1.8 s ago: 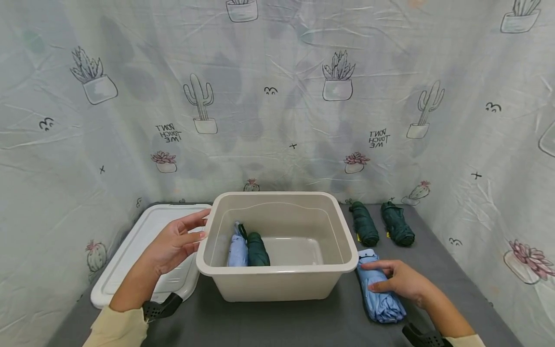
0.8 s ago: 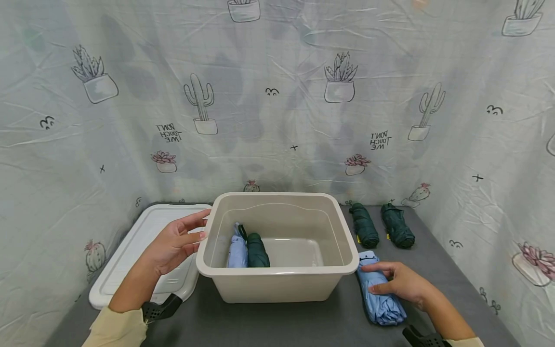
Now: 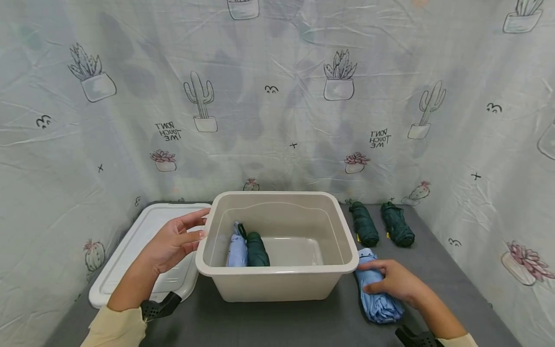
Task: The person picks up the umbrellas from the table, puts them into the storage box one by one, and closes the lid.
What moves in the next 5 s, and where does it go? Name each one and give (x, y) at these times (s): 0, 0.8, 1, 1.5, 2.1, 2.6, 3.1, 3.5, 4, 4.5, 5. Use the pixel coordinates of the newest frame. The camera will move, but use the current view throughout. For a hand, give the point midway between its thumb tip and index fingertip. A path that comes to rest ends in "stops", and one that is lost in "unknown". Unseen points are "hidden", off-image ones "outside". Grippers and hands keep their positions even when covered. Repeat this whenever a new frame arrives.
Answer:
light blue folded umbrella: (377, 287) (376, 286) (376, 280) (380, 258) (376, 233) (372, 220) (350, 216) (319, 214) (297, 219) (287, 234) (283, 241)
right hand: (360, 283) (359, 280) (361, 273) (369, 249) (365, 224) (361, 212) (339, 204) (309, 202) (284, 210) (271, 229) (268, 239)

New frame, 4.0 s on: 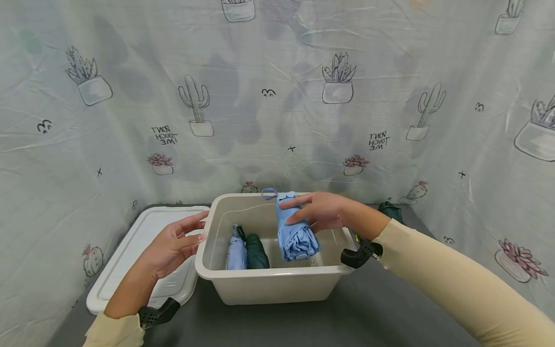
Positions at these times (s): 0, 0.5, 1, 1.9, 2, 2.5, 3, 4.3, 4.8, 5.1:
light blue folded umbrella: (295, 227) (285, 241) (281, 248) (278, 256) stops
right hand: (281, 216) (268, 235) (265, 245) (265, 259) (264, 259) (268, 255) (267, 248) (278, 219) (293, 215) (304, 210)

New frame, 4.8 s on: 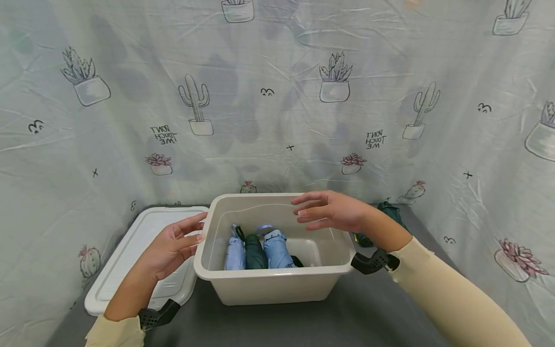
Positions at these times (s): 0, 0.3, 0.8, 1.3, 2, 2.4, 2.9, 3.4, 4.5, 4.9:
right hand: (294, 210) (306, 205) (327, 199) (345, 205) (367, 215) (381, 213) (385, 213) (387, 215) (385, 220) (384, 220)

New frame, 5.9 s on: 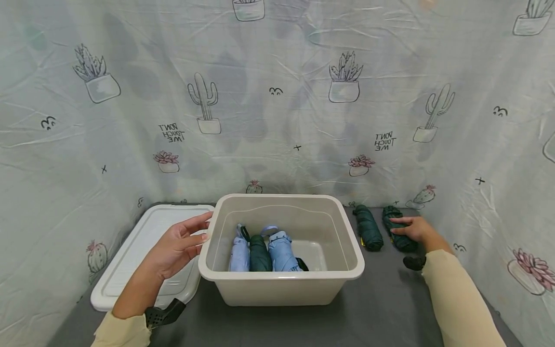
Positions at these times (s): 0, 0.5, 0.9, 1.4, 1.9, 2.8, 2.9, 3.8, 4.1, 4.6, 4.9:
dark green folded umbrella: (400, 229) (400, 229) (400, 229) (400, 229) (400, 227) (400, 229) (400, 230) (395, 233) (391, 229) (385, 220) (375, 214)
right hand: (391, 227) (392, 227) (391, 227) (390, 226) (390, 227) (391, 228) (391, 227) (388, 228) (384, 224) (374, 218) (367, 210)

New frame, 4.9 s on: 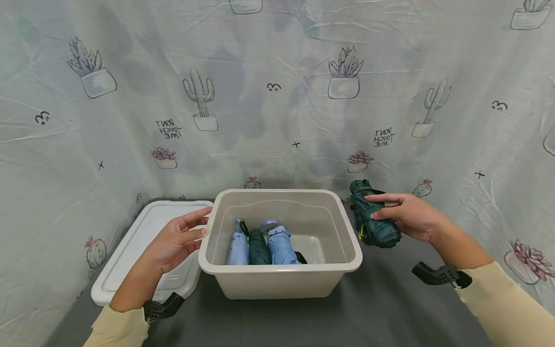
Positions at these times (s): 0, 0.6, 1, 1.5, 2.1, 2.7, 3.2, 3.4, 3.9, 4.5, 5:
dark green folded umbrella: (374, 214) (338, 214) (315, 222) (305, 233) (301, 237) (300, 243) (307, 249) stops
right hand: (365, 207) (329, 207) (305, 214) (294, 226) (290, 233) (288, 243) (296, 235) (300, 225) (318, 203) (350, 190) (366, 198)

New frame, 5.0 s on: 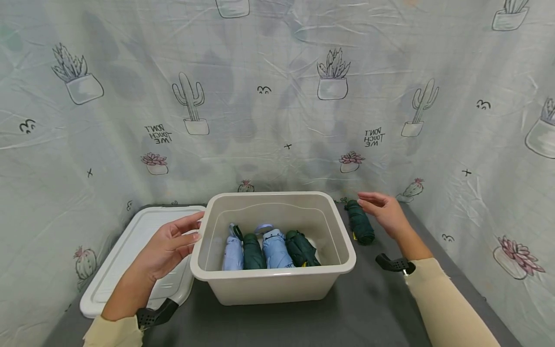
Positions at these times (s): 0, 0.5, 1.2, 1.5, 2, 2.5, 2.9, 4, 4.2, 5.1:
right hand: (357, 198) (356, 204) (350, 213) (350, 215) stops

